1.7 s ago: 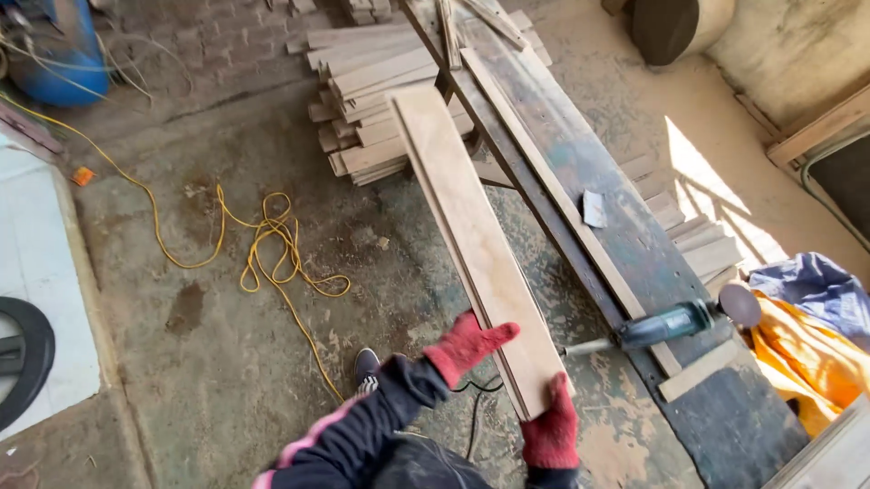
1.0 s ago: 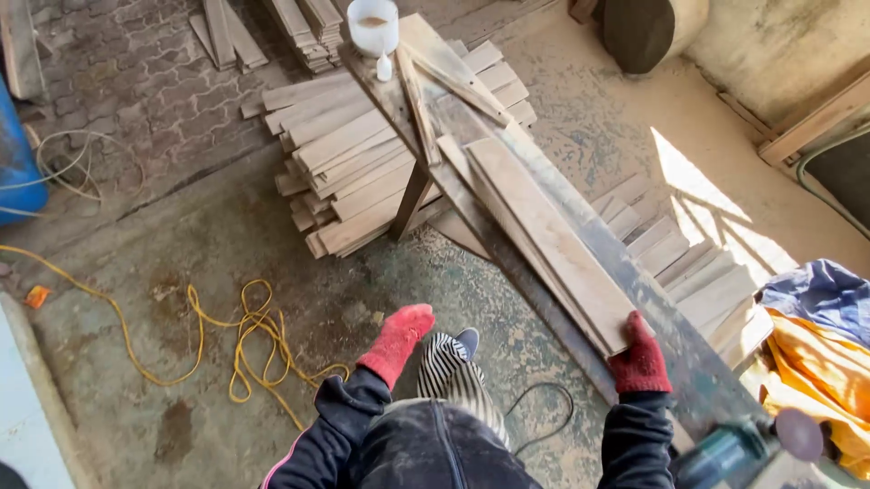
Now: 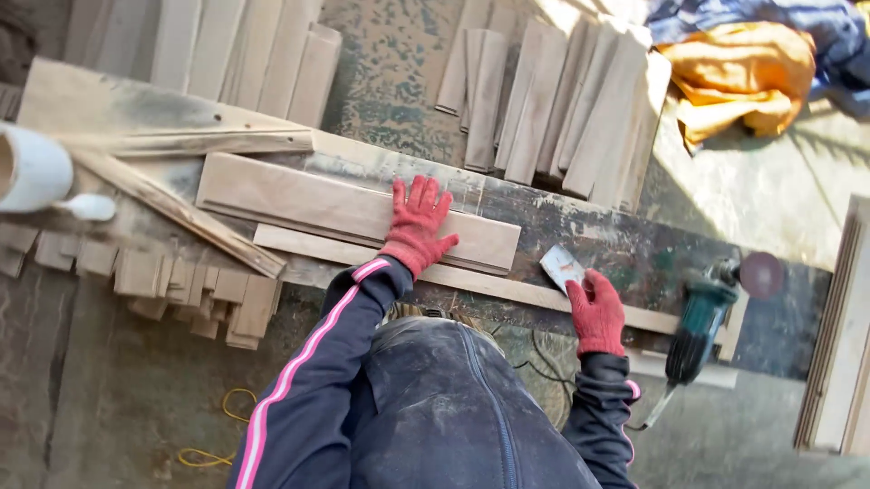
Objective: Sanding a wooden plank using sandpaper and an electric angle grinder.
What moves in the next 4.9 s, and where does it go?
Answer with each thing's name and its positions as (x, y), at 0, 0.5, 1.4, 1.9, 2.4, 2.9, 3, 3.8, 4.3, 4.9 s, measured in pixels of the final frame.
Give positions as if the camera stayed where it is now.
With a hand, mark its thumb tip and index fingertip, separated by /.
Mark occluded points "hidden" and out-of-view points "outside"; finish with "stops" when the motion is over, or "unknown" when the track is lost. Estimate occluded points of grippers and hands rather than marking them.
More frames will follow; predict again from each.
grooved wooden plank: (359, 213) (413, 205) (405, 205) stops
teal angle grinder: (705, 315) (705, 315) (713, 326) (639, 295) (527, 302) (509, 344) (517, 351) (466, 300) (427, 257) (428, 249)
left hand: (456, 239)/(445, 195) (487, 248)/(486, 204) (531, 265)/(513, 208) (590, 331)/(607, 275) (519, 329)/(556, 278) (511, 345)/(536, 320) (512, 346)/(533, 327) (500, 301)/(494, 266) (452, 291)/(447, 266) (458, 283)/(451, 261)
right hand: (569, 284)/(589, 274) (603, 350)/(626, 347) (676, 334)/(715, 333) (655, 319)/(612, 275) (505, 373)/(511, 310) (486, 399)/(493, 346) (492, 399)/(502, 350) (428, 363)/(452, 340) (392, 312)/(418, 299) (391, 302)/(414, 289)

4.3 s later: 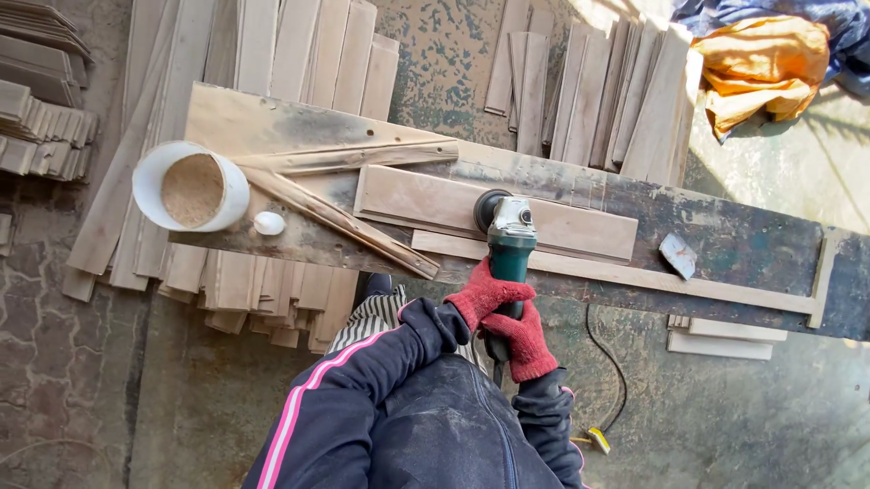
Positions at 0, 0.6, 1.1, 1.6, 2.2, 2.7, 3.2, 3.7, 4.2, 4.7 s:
teal angle grinder: (508, 261) (506, 251) (488, 245) (465, 237) (431, 228) (411, 226) (436, 225) (470, 229) (523, 241) (487, 240)
left hand: (535, 292)/(512, 265) (535, 282)/(511, 259) (521, 272)/(497, 251) (502, 260)/(480, 242) (471, 244)/(451, 230) (448, 235)/(430, 227) (469, 238)/(452, 229) (500, 249)/(481, 237) (546, 268)/(526, 250) (516, 261)/(497, 245)
right hand: (474, 324)/(495, 305) (475, 314)/(493, 296) (463, 311)/(480, 291) (446, 302)/(462, 282) (423, 292)/(437, 269) (412, 289)/(425, 266) (428, 285)/(442, 265) (454, 287)/(468, 270) (493, 296)/(507, 284) (466, 300)/(480, 283)

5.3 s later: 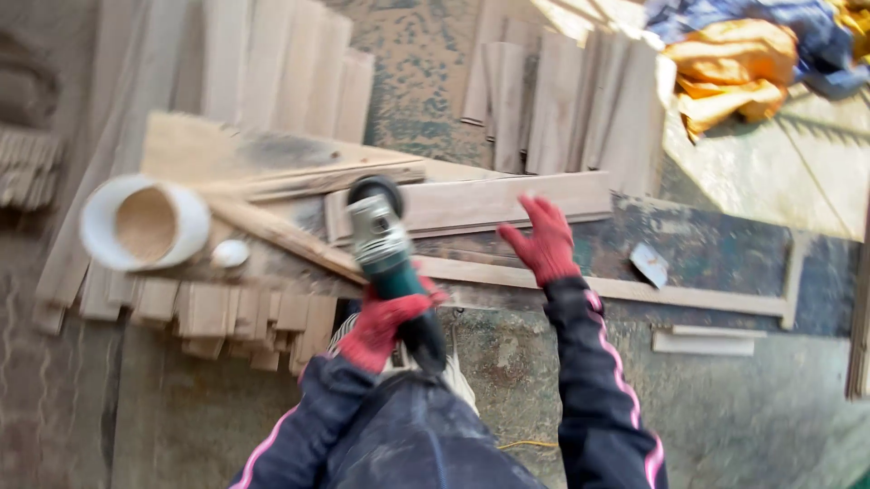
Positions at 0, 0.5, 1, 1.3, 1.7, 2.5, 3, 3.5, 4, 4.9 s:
grooved wooden plank: (469, 206) (473, 195) (463, 211) (442, 211) stops
teal angle grinder: (393, 272) (408, 265) (447, 252) (449, 247) (475, 249) (407, 233) (397, 228) (472, 230) (483, 239) (391, 237)
left hand: (429, 298)/(425, 270) (452, 293)/(438, 259) (483, 271)/(470, 254) (484, 262)/(466, 249) (505, 269)/(484, 252) (439, 245)/(424, 234) (427, 235)/(415, 229) (501, 247)/(485, 234) (511, 260)/(494, 242) (421, 249)/(407, 237)
right hand: (496, 227)/(518, 198) (574, 175)/(614, 160) (563, 219)/(600, 211) (568, 226)/(601, 214) (453, 310)/(481, 272) (395, 295)/(431, 232) (379, 294)/(415, 227) (454, 291)/(489, 244) (463, 298)/(493, 261) (366, 300)/(409, 236)

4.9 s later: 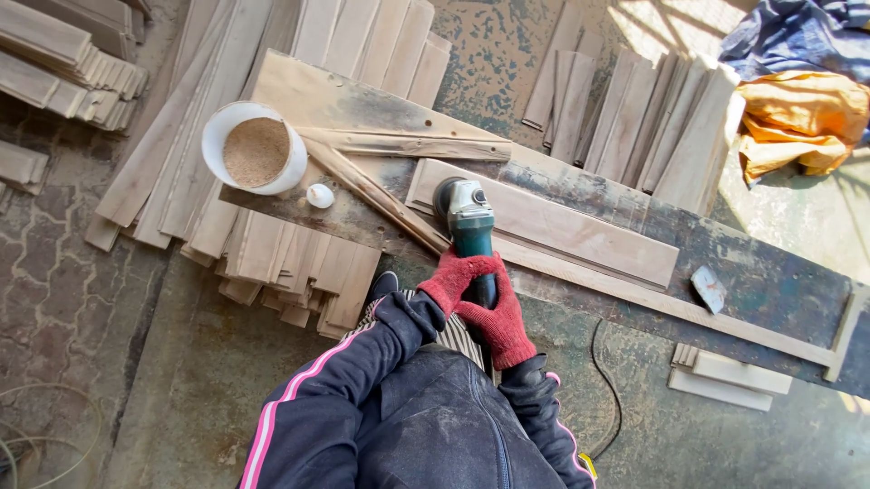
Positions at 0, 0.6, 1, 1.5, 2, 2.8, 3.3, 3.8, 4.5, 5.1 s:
teal angle grinder: (473, 242) (504, 257) (492, 251) (532, 272) (449, 234) (554, 268) (495, 247) (510, 254) (557, 267) (524, 252)
left hand: (498, 260)/(480, 247) (525, 280)/(508, 261) (516, 272)/(498, 257) (553, 296)/(534, 277) (477, 248)/(459, 237) (576, 294)/(559, 274) (519, 263)/(501, 252) (535, 274)/(518, 259) (579, 292)/(562, 274) (551, 270)/(533, 255)
right hand: (446, 297)/(493, 244) (476, 308)/(519, 267) (473, 306)/(516, 259) (505, 324)/(547, 289) (425, 301)/(466, 239) (524, 317)/(563, 291) (474, 302)/(516, 255) (484, 306)/(525, 263) (531, 320)/(571, 291) (508, 307)/(540, 270)

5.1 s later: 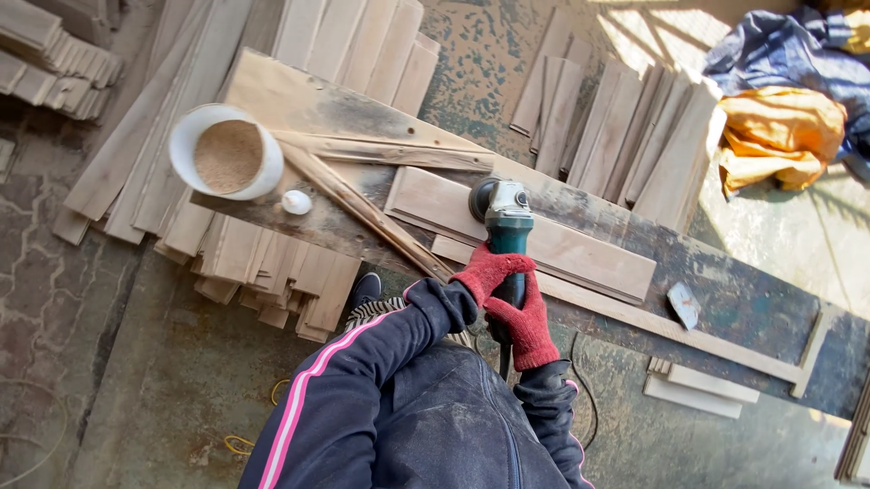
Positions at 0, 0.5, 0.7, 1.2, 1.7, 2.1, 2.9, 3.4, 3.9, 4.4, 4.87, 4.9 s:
teal angle grinder: (507, 244) (447, 227) (473, 233) (474, 233) (449, 228) (453, 227) (453, 227) (550, 257) (581, 277) (560, 268) (536, 261) (523, 254)
left hand: (533, 264)/(516, 249) (474, 235)/(459, 229) (496, 250)/(481, 237) (500, 251)/(486, 240) (476, 240)/(460, 232) (479, 241)/(465, 233) (480, 240)/(462, 231) (572, 290)/(553, 265) (602, 307)/(580, 284) (583, 292)/(564, 274) (565, 304)/(560, 277) (554, 301)/(549, 269)
right hand: (487, 300)/(522, 264) (424, 292)/(458, 241) (449, 293)/(488, 251) (446, 295)/(489, 249) (426, 293)/(465, 238) (426, 297)/(464, 242) (425, 294)/(470, 240) (518, 310)/(555, 286) (554, 321)/(590, 303) (538, 318)/(569, 293) (584, 218)/(608, 192) (570, 211)/(600, 180)

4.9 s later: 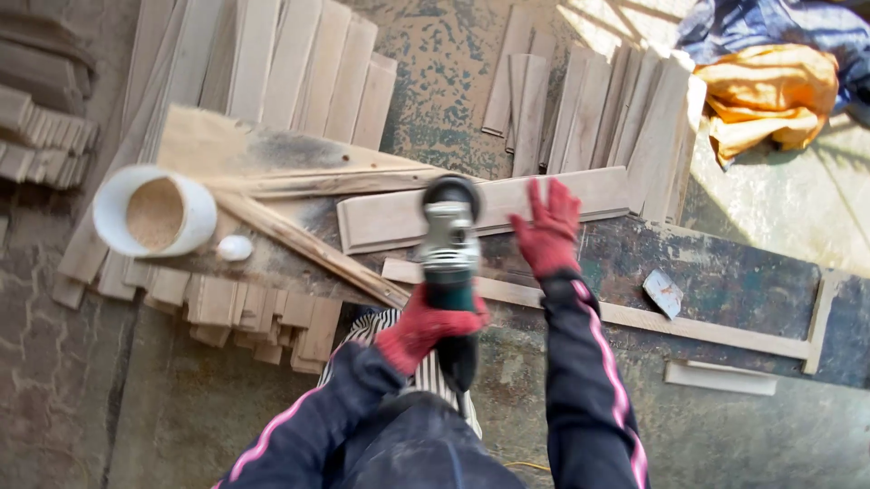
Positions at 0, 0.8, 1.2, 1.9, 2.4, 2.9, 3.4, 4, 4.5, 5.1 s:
teal angle grinder: (449, 281) (445, 293) (482, 283) (464, 270) (461, 267) (458, 267) (442, 260) (478, 269) (399, 255) (447, 262)
left hand: (482, 328)/(480, 291) (478, 319)/(467, 295) (510, 306)/(494, 283) (492, 295)/(479, 277) (490, 288)/(478, 271) (487, 290)/(474, 273) (473, 278)/(460, 265) (502, 292)/(490, 275) (434, 266)/(423, 255) (473, 282)/(462, 266)
right hand: (512, 219)/(538, 182) (554, 264)/(573, 250) (453, 344)/(506, 285) (434, 331)/(475, 285) (430, 328)/(474, 279) (430, 331)/(470, 285) (406, 328)/(454, 275) (453, 332)/(492, 292) (367, 330)/(410, 265) (422, 327)/(460, 281)

